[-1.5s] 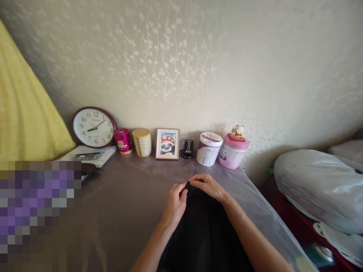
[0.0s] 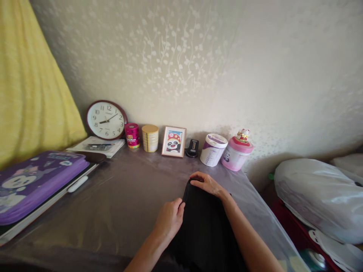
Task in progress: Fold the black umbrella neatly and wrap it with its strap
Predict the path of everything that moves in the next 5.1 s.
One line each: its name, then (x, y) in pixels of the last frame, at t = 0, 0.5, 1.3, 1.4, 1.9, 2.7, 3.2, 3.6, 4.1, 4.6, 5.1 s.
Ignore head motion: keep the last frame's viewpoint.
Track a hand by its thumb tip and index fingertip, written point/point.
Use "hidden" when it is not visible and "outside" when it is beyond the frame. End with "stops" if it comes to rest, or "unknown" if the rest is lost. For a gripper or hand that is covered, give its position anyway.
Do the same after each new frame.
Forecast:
black folding umbrella: (205, 230) (210, 232) (205, 232) (205, 232) (209, 237) (212, 233) (210, 236) (210, 237) (206, 238) (207, 238) (207, 234)
left hand: (184, 202)/(184, 211) (193, 208)/(188, 220) (181, 226)/(186, 211) (190, 234)/(194, 218) (196, 245)/(197, 225) (198, 250)/(197, 228) (198, 249)/(198, 227) (195, 251)/(198, 231) (202, 262)/outside (198, 256)/(202, 239) (200, 259)/(203, 237)
right hand: (192, 182)/(189, 179) (199, 178)/(197, 179) (191, 185)/(193, 185) (191, 184)/(193, 184) (192, 193)/(192, 192) (235, 220)/(237, 212) (225, 202)/(221, 193) (193, 196)/(195, 187) (188, 201)/(192, 192) (190, 211)/(186, 208) (189, 207)/(186, 201)

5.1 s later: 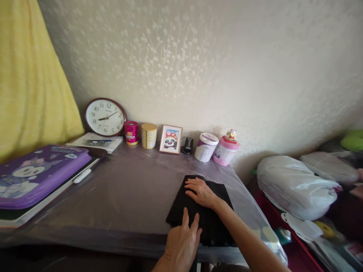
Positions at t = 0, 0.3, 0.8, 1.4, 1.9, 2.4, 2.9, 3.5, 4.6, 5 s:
left hand: (196, 229)/(198, 214) (196, 229)/(198, 215) (196, 230)/(198, 215) (195, 229)/(197, 215) (197, 229)/(199, 215) (197, 230)/(198, 214) (198, 231)/(198, 214) (197, 231)/(198, 214) (197, 231)/(198, 214) (193, 219)/(196, 209)
right hand: (187, 192)/(184, 189) (191, 179)/(188, 176) (197, 174)/(194, 171) (221, 178)/(219, 180) (195, 173)/(192, 174) (188, 173)/(188, 175) (189, 173)/(187, 175) (188, 175)/(187, 176) (186, 174)/(190, 176) (185, 172)/(188, 176)

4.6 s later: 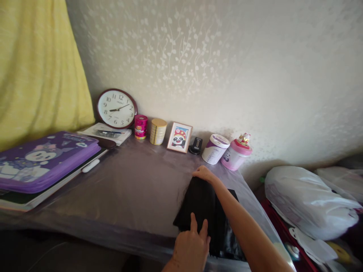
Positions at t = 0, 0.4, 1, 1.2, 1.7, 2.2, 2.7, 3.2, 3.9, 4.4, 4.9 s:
black folding umbrella: (211, 219) (211, 219) (207, 215) (207, 215) (208, 215) (210, 213) stops
left hand: (204, 238)/(206, 220) (202, 226)/(204, 215) (194, 176)/(197, 179) (194, 176)/(197, 177) (196, 178)/(199, 173) (200, 178)/(201, 171) (202, 181)/(205, 170) (203, 179)/(204, 169) (202, 179)/(202, 168) (202, 177)/(197, 166) (201, 177)/(195, 167)
right hand: (194, 175)/(198, 178) (193, 174)/(196, 178) (194, 172)/(194, 176) (196, 175)/(195, 177) (201, 176)/(199, 180) (204, 177)/(201, 180) (207, 178)/(203, 180) (208, 174)/(206, 179) (207, 171)/(205, 176) (205, 175)/(202, 172) (204, 170)/(201, 174)

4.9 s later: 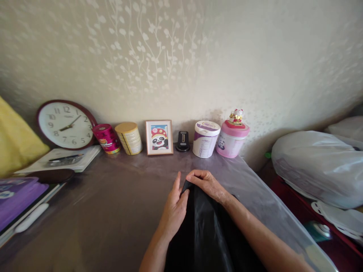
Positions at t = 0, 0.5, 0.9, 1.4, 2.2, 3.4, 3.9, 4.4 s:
black folding umbrella: (208, 239) (204, 237) (208, 241) (206, 249) (209, 248) (213, 245) (214, 252) (210, 261)
left hand: (187, 188)/(179, 173) (181, 188)/(176, 179) (180, 201)/(178, 190) (167, 214)/(175, 197) (197, 269)/outside outside/(206, 241) (201, 271)/(205, 248) (188, 259)/(198, 239)
right hand: (188, 178)/(187, 183) (197, 165)/(194, 169) (213, 176)/(209, 179) (198, 217)/(191, 202) (174, 219)/(174, 215) (237, 198)/(237, 191) (238, 232)/(229, 214) (190, 229)/(189, 210)

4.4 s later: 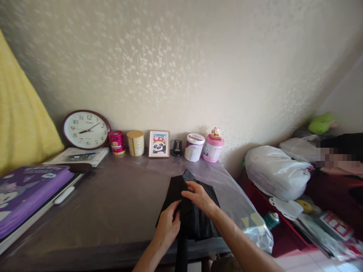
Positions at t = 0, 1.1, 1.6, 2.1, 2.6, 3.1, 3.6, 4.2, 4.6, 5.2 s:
left hand: (179, 210)/(185, 201) (172, 213)/(168, 195) (174, 216)/(177, 200) (171, 216)/(175, 206) (186, 216)/(189, 208) (185, 216)/(187, 209) (184, 215)/(187, 210) (180, 216)/(186, 210) (171, 216)/(178, 207) (187, 221)/(193, 216)
right hand: (182, 192)/(181, 185) (179, 195)/(176, 197) (180, 186)/(176, 184) (179, 195)/(175, 194) (189, 186)/(185, 182) (211, 188)/(210, 189) (207, 194)/(204, 189) (182, 186)/(182, 180) (174, 191)/(175, 182) (173, 192)/(173, 188)

